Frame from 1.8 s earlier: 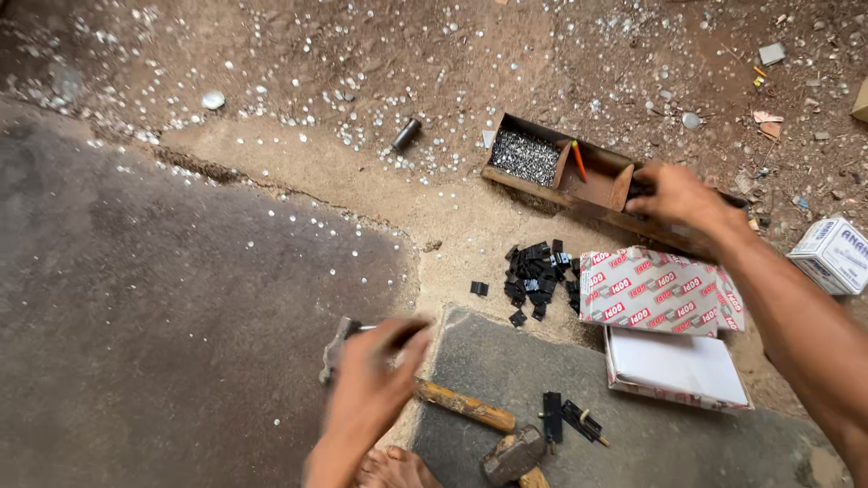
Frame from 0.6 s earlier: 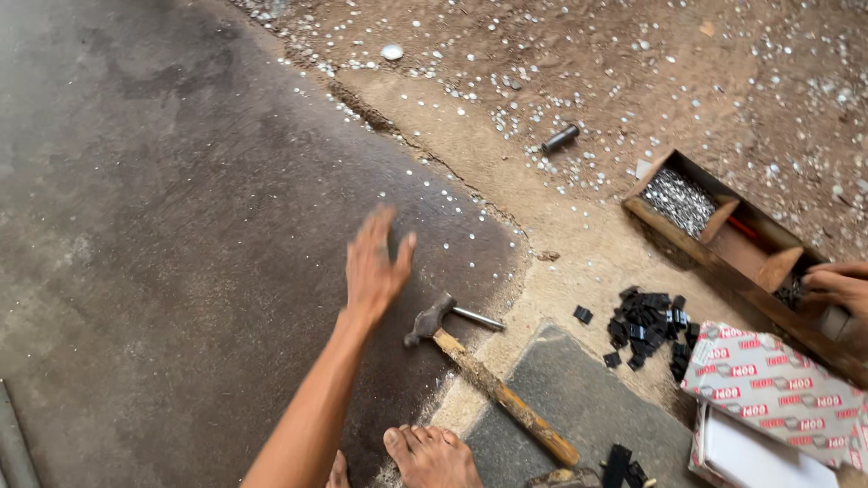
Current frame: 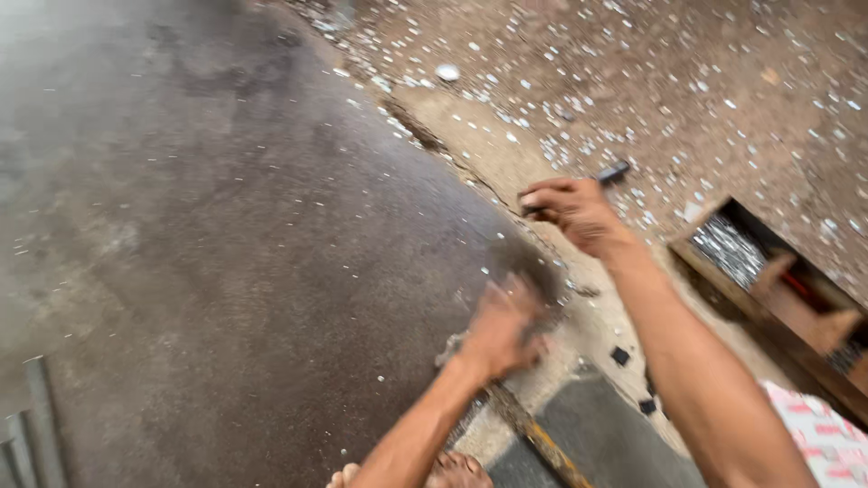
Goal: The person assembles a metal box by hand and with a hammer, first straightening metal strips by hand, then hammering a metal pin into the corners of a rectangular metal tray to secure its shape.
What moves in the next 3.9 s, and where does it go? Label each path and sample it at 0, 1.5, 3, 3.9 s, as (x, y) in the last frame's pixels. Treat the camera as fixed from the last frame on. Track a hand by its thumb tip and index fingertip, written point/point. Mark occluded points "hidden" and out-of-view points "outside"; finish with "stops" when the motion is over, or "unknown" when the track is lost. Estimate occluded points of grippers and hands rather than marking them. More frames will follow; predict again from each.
rectangular sheet-metal tray: hidden hidden outside (204, 238)
thin steel pin punch: hidden (509, 333) hidden (529, 356)
handful of small black rivets: (532, 209) (478, 195) hidden (473, 218)
left hand: (549, 330)/(541, 288) (474, 183)/(477, 178) (250, 200)/(218, 193) (218, 315)/(222, 310)
right hand: (534, 194)/(528, 190) (537, 365)/(533, 351) outside (400, 325)/(382, 307)

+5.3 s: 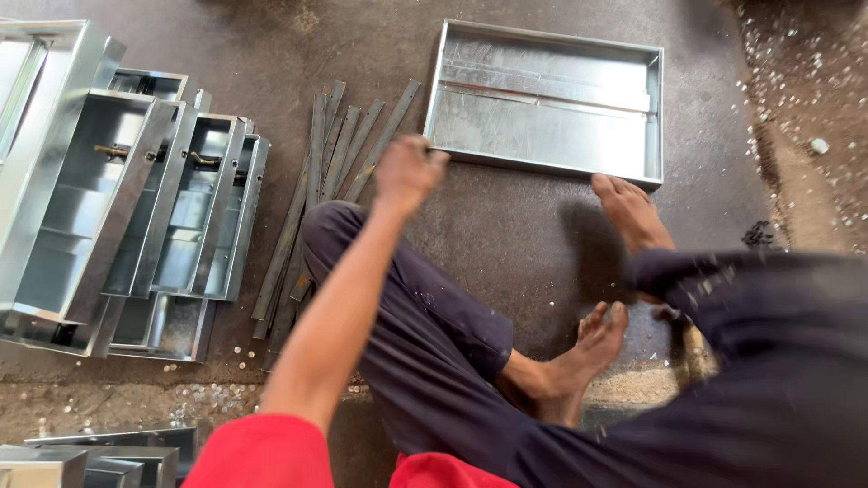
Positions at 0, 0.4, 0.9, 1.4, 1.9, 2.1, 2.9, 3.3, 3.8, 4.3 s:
flat grey metal strip: (359, 183) (435, 183) (529, 184) (509, 214) (526, 203) (516, 195) (516, 189) (508, 226) (491, 228) (508, 202)
left hand: (439, 158)/(427, 150) (364, 138)/(359, 129) (542, 200)/(568, 192) (422, 198)/(417, 172) (416, 216)/(415, 194) (407, 210)/(413, 191) (422, 196)/(418, 181) (413, 200)/(412, 200) (404, 190)/(391, 180) (406, 186)/(390, 182)
right hand: (578, 225)/(579, 214) (619, 239)/(622, 233) (735, 267)/(745, 259) (703, 274)/(709, 275) (472, 191)/(460, 178) (435, 190)/(423, 173) (461, 210)/(458, 196) (708, 242)/(719, 238) (737, 260)/(737, 261) (633, 224)/(641, 219)

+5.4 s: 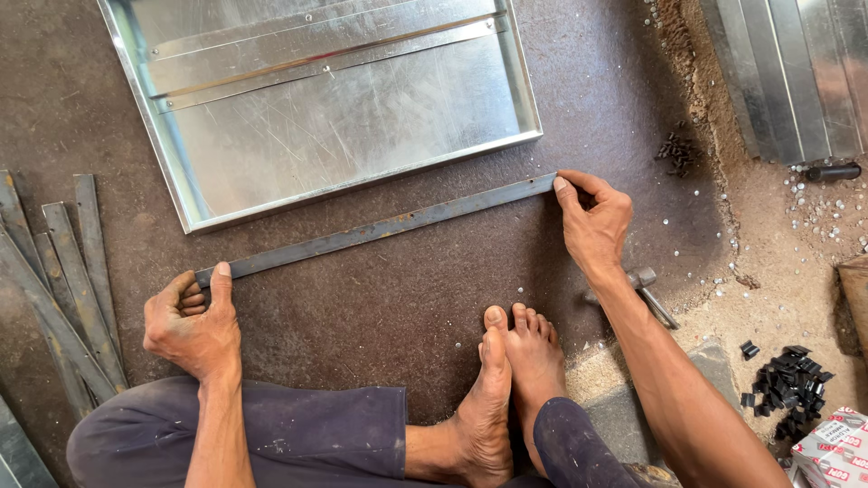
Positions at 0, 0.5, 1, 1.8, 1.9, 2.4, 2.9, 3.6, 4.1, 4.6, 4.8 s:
rectangular sheet-metal tray: (323, 65) (323, 65) (323, 65) (336, 82) (328, 86) (343, 87) (319, 92) stops
flat grey metal strip: (380, 229) (383, 228) (378, 210) (368, 207) (362, 208) (373, 207) (361, 210) stops
ball-peen hammer with wooden handle: (637, 332) (637, 332) (637, 332) (637, 332) (637, 332) (637, 332) (637, 332) (637, 332) (637, 332) (623, 355) (633, 325)
thin steel pin punch: (658, 306) (658, 306) (658, 306) (658, 306) (658, 306) (658, 306) (658, 306) hidden hidden (491, 94) (478, 97)
thick dark steel cylinder punch: (833, 172) (833, 172) hidden hidden hidden hidden hidden (805, 187) (769, 209) (698, 211) (698, 211)
left hand: (224, 273)/(196, 276) (226, 267)/(199, 267) (197, 269)/(158, 237) (197, 249)/(196, 229) (194, 251)/(193, 230) (198, 252)/(201, 234) (207, 259)/(195, 232) (641, 318)/(656, 307) (652, 284)/(659, 265) (503, 117)/(507, 99) (487, 102)/(490, 86)
right hand: (560, 182)/(563, 175) (561, 182)/(567, 168) (549, 183)/(555, 166) (542, 163)/(528, 150) (542, 165)/(526, 151) (549, 165)/(530, 153) (589, 185)/(591, 163) (776, 193)/(775, 209) (774, 216)/(785, 235) (611, 393)/(636, 372) (640, 374)/(648, 360)

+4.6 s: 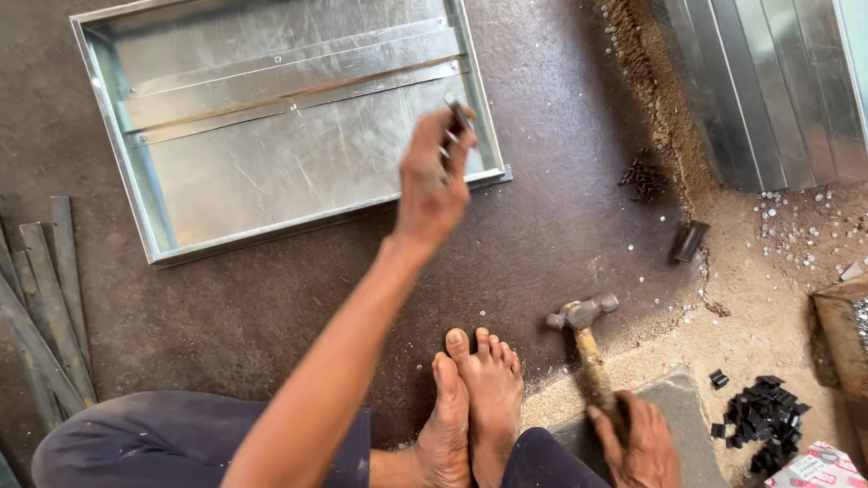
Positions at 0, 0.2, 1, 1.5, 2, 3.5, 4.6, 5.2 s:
ball-peen hammer with wooden handle: (599, 382) (612, 353) (590, 239) (575, 247) (740, 199) (564, 303) (824, 342) (564, 265)
thin steel pin punch: (456, 119) (444, 121) (487, 168) (485, 167) (484, 151) (471, 254) stops
thick dark steel cylinder punch: (689, 241) (689, 241) (689, 241) (689, 241) (689, 241) (589, 251) (498, 171) (495, 168)
left hand: (472, 140)/(476, 123) (457, 125)/(458, 108) (471, 176)/(494, 157) (475, 170)/(502, 162) (483, 168)/(496, 154) (582, 275)/(578, 269) (468, 179)/(496, 162) (481, 169)/(500, 155)
right hand: (592, 418)/(618, 397) (621, 399)/(630, 385) (600, 293)/(591, 320) (609, 303)/(611, 321) (647, 321)/(632, 313) (595, 280)/(606, 260) (453, 365)/(464, 333) (469, 351)/(484, 325)

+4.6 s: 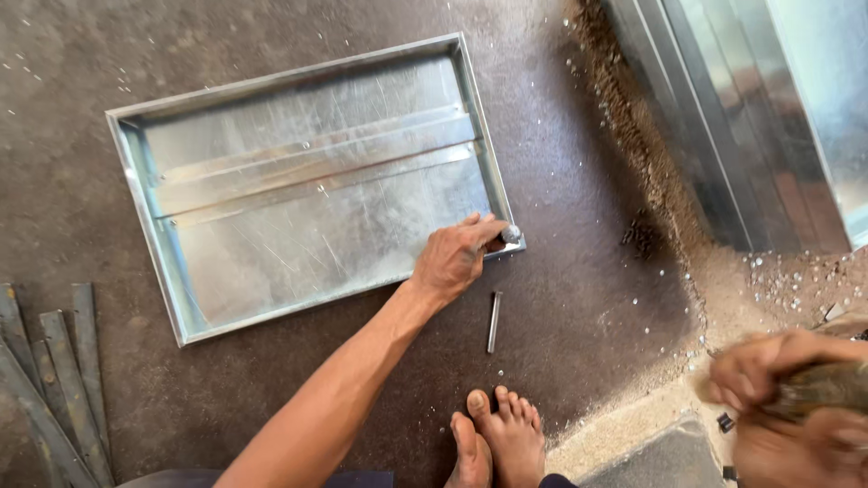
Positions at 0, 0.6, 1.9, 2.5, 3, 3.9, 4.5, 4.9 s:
rectangular sheet-metal tray: (317, 183) (317, 183) (317, 183) (321, 194) (318, 193) (335, 188) stops
flat grey metal strip: (351, 304) (351, 304) (351, 304) (363, 313) (359, 308) (313, 330) stops
ball-peen hammer with wooden handle: (827, 386) (573, 319) (566, 362) (509, 411) (509, 411) (526, 337) (277, 346) (181, 371)
thin steel pin punch: (494, 323) (494, 323) (343, 368) (167, 397) (164, 395) (327, 374) (141, 342) (131, 338)
thick dark steel cylinder punch: (507, 237) (505, 235) (315, 446) stops
left hand: (478, 244)/(504, 228) (491, 236)/(508, 223) (354, 365)/(361, 354) (214, 369)/(191, 355) (206, 366)/(187, 357) (349, 379)/(350, 348) (188, 315)/(190, 318) (180, 317)/(179, 317)
right hand: (467, 422)/(476, 388) (485, 410)/(497, 381) (571, 345)/(581, 334) (432, 289)/(436, 269) (422, 276)/(413, 264) (424, 302)/(441, 309) (386, 330)/(387, 295) (300, 318)/(327, 309)

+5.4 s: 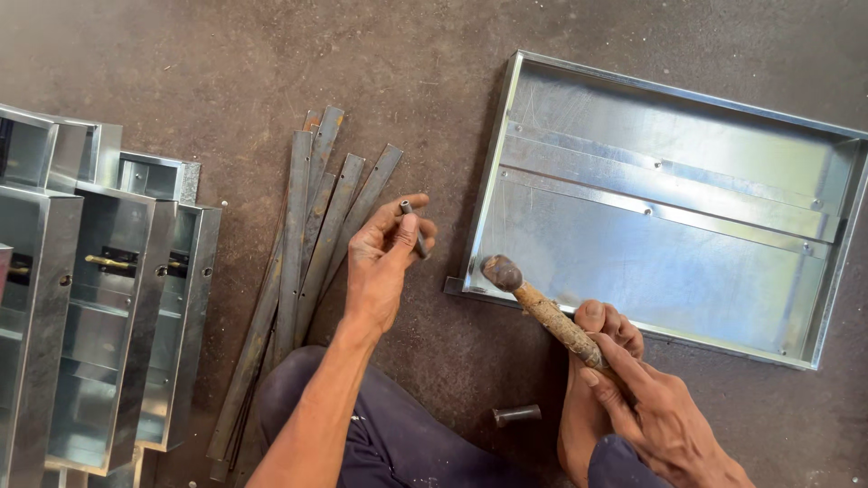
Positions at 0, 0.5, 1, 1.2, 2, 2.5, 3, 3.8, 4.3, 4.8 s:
ball-peen hammer with wooden handle: (570, 336) (602, 339) (611, 300) (623, 327) (624, 340) (625, 342) (690, 351) (668, 350) (677, 356) (658, 366)
thin steel pin punch: (414, 228) (421, 226) (444, 209) (424, 218) (484, 271) (488, 281) (496, 337) (492, 429) stops
thick dark steel cylinder punch: (517, 415) (517, 415) (517, 415) (517, 415) (517, 415) (517, 415) (517, 415) (532, 354) (472, 263) (493, 286)
left hand: (415, 219)/(424, 203) (451, 232)/(446, 227) (478, 240)/(465, 199) (429, 228)/(433, 216) (475, 274)/(492, 265) (474, 276)/(492, 265) (483, 344)/(490, 326) (535, 370)/(527, 351) (475, 277)/(479, 256) (478, 289)/(499, 269)
right hand: (599, 386)/(602, 333) (626, 381)/(638, 347) (637, 348)/(657, 332) (651, 386)/(668, 344) (648, 393)/(659, 374) (637, 382)/(646, 388) (698, 403)/(692, 423) (665, 382)/(668, 404) (587, 333)/(609, 337) (670, 418)/(671, 408)

